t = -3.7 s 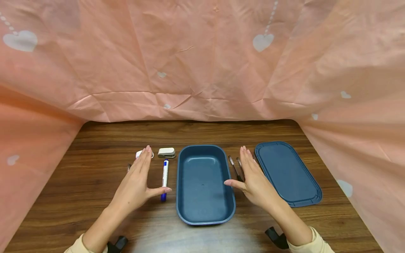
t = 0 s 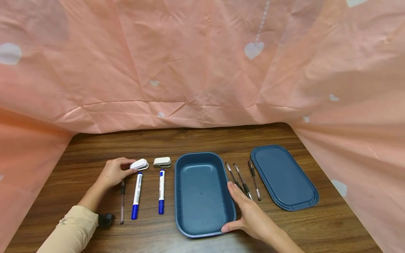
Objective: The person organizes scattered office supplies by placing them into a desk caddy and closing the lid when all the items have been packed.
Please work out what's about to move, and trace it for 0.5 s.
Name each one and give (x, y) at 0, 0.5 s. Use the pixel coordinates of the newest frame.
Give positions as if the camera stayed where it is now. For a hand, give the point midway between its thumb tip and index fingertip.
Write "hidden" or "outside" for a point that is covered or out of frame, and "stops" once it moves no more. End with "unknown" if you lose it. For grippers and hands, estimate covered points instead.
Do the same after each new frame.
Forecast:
white mini stapler: (139, 164) (147, 154)
left hand: (140, 165) (148, 156)

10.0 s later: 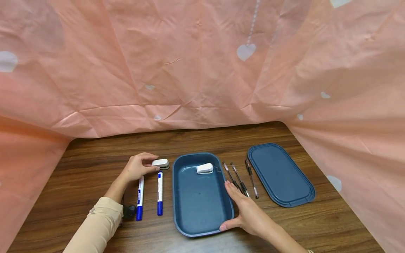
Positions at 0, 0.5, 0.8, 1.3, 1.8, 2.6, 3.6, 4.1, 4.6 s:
white and grey mini stapler: (160, 164) (160, 164) (160, 163) (160, 161) (162, 153) (177, 152) (182, 159) (186, 161) (186, 162)
left hand: (162, 163) (162, 163) (162, 163) (162, 161) (164, 154) (178, 153) (184, 159) (188, 162) (188, 163)

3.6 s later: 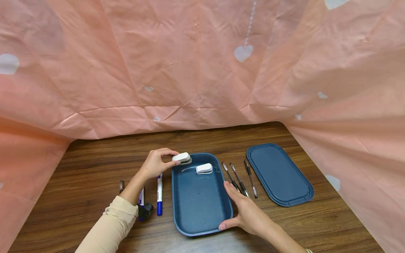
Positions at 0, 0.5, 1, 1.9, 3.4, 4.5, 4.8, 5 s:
white and grey mini stapler: (182, 159) (186, 162) (186, 162) (187, 169) stops
left hand: (183, 159) (187, 162) (188, 163) (190, 169) (190, 172) (191, 171) (192, 167) (191, 162)

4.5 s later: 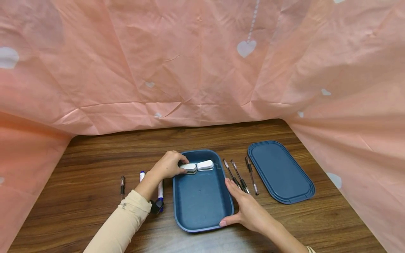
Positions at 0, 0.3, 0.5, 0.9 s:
left hand: (192, 168) (193, 164) (192, 159) (187, 144)

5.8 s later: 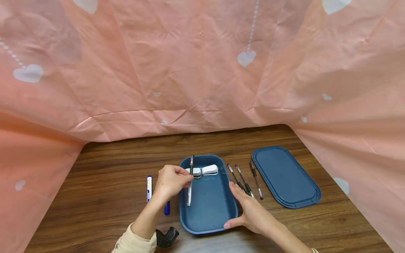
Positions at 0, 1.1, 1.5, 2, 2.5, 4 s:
clear pen with black cap: (190, 181) (217, 200) (221, 202) stops
left hand: (195, 178) (221, 197) (225, 200) (227, 201) (229, 200) (211, 188)

